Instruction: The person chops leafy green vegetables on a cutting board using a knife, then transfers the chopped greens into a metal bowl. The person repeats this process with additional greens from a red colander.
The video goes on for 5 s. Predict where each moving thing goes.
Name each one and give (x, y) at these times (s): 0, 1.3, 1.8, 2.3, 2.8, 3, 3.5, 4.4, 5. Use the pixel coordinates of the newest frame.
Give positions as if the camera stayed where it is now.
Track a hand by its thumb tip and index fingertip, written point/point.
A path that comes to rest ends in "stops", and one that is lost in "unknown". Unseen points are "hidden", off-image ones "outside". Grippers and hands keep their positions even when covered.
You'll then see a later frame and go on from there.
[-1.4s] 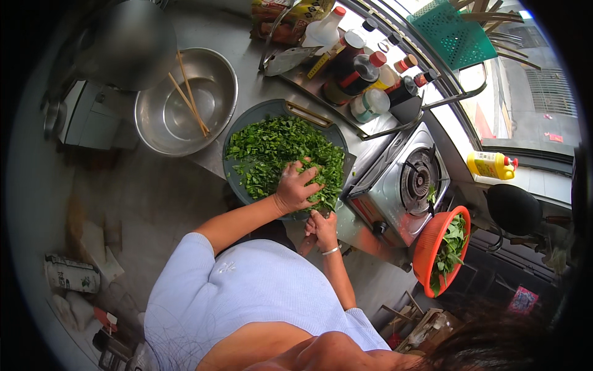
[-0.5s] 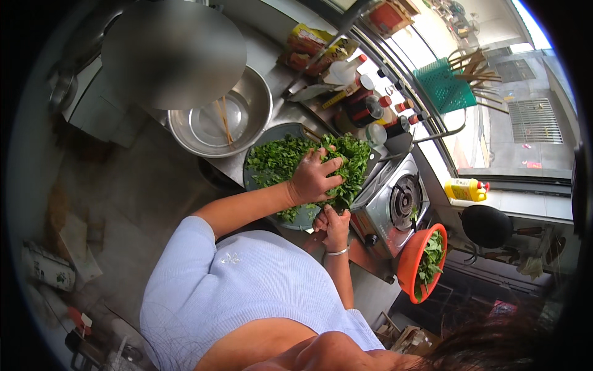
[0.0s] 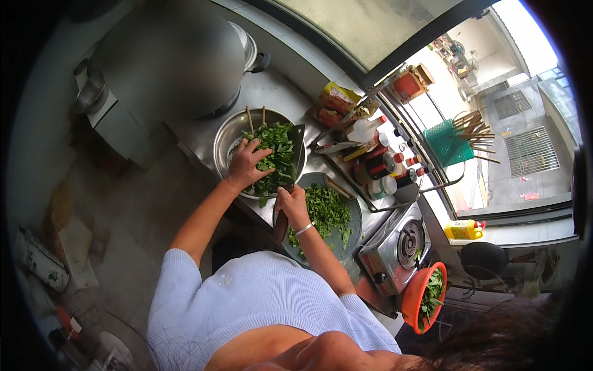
cleaver with wooden handle: (294, 156) (352, 230) (332, 221) (348, 246) (334, 243) (330, 240) (340, 238) (291, 157) (303, 157)
chopped leafy greens: (274, 156) (326, 217) (312, 225) (321, 227) (323, 226) (325, 223) (334, 216) (268, 155) (264, 159)
left hand: (271, 166)/(271, 150) (301, 190)/(301, 176) (321, 223)/(325, 197) (299, 221)/(303, 189) (313, 250)/(322, 213) (325, 254)/(332, 228) (340, 245)/(347, 232) (275, 163)/(275, 145) (273, 194)/(273, 173)
right hand: (278, 187)/(279, 192) (342, 252)/(344, 254) (335, 247)/(337, 249) (337, 265)/(338, 269) (318, 262)/(318, 267) (313, 259)/(313, 262) (324, 255)/(325, 260) (273, 186)/(274, 188) (287, 190)/(290, 190)

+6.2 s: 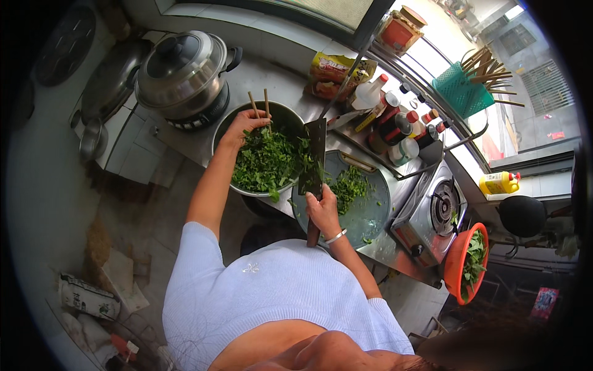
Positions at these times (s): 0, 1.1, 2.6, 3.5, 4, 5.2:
cleaver with wooden handle: (313, 158) (339, 176) (349, 210) (364, 228) (360, 226) (318, 162)
pair of wooden chopsticks: (260, 108) (234, 117) stops
left hand: (267, 120)/(268, 115) (247, 149)/(233, 135) (337, 211)/(335, 185) (340, 236)/(352, 203) (329, 248)/(344, 214) (342, 190)/(337, 162)
right hand: (307, 194)/(311, 196) (333, 215)/(336, 213) (352, 240)/(357, 238) (359, 253)/(358, 255) (357, 249)/(357, 253) (321, 206)/(321, 212)

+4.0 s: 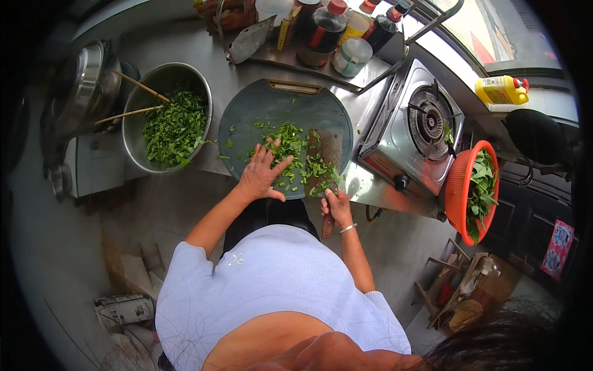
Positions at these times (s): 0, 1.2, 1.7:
cleaver with wooden handle: (323, 161) (220, 109) (246, 121)
left hand: (286, 198)/(291, 153) (246, 135)/(224, 104) (180, 120)/(171, 108)
right hand: (326, 190)/(327, 194) (240, 158)/(243, 166) (261, 159)/(264, 166)

